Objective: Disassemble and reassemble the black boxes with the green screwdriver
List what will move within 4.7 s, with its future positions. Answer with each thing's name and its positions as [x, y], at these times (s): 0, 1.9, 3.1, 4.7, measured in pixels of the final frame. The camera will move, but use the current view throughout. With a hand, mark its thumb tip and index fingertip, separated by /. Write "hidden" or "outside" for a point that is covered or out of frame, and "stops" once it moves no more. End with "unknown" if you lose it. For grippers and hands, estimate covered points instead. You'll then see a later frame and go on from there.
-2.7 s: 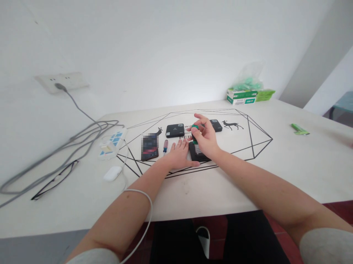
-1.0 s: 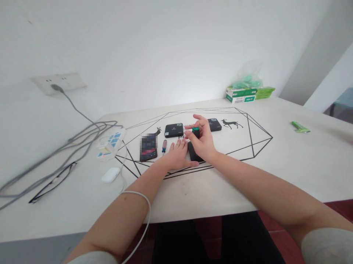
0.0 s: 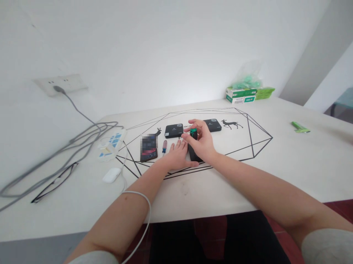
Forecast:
green and black screwdriver: [194, 136] [189, 134] [209, 121] [208, 122]
right hand: [184, 134]/[190, 129] [186, 135]/[187, 129] [204, 118]/[205, 119] [201, 119]/[201, 117]

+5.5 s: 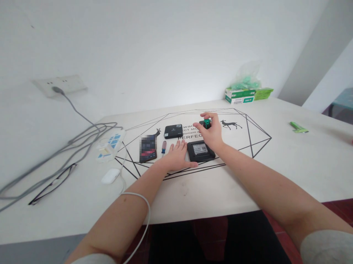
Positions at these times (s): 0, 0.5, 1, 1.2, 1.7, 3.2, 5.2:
right hand: [196, 123]/[204, 118] [200, 121]/[203, 119] [200, 121]/[200, 119] [205, 118]/[202, 118] [198, 122]/[202, 119] [200, 120]/[204, 118] [191, 133]/[202, 138]

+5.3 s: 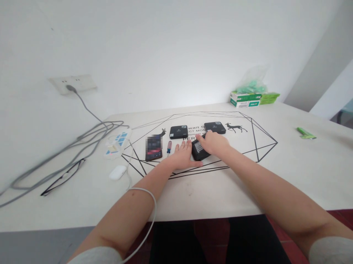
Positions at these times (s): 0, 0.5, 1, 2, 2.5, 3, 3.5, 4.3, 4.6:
black box with label: [202, 148] [189, 145] [189, 146] [198, 145] [198, 144] [197, 138] [197, 133] stops
left hand: [203, 163]/[192, 141] [197, 163]/[198, 144] [199, 164]/[202, 146] [198, 158]/[186, 142] [198, 152]/[186, 141] [190, 147]/[185, 140] [195, 150]/[195, 142] unknown
right hand: [196, 135]/[206, 139] [183, 150]/[184, 134] [181, 156]/[180, 146] [186, 154]/[185, 145] [193, 154]/[193, 138] [200, 145]/[199, 136] [200, 139]/[203, 138] [201, 139]/[200, 138] [201, 140]/[199, 138]

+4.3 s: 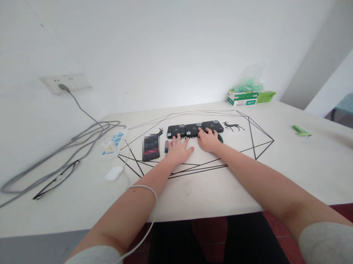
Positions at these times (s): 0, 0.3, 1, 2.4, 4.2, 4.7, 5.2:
green and black screwdriver: [221, 139] [221, 139] [221, 139] [221, 139] [221, 139] [220, 139] [211, 127]
black box with label: [212, 126] [212, 126] [212, 126] [216, 127] [207, 156] stops
right hand: [199, 138]/[197, 137] [199, 139]/[197, 137] [206, 133]/[207, 128] [207, 133]/[216, 126] [215, 130]/[223, 128] [214, 132]/[219, 130] [204, 116]/[206, 113]

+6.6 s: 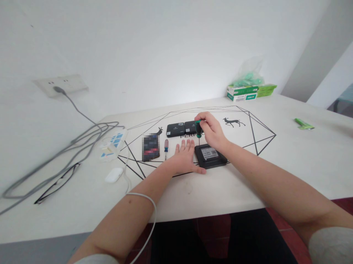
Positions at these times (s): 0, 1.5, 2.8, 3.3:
right hand: [202, 121]/[196, 122] [189, 130]/[195, 123] [198, 128]/[190, 119] [191, 130]/[192, 123]

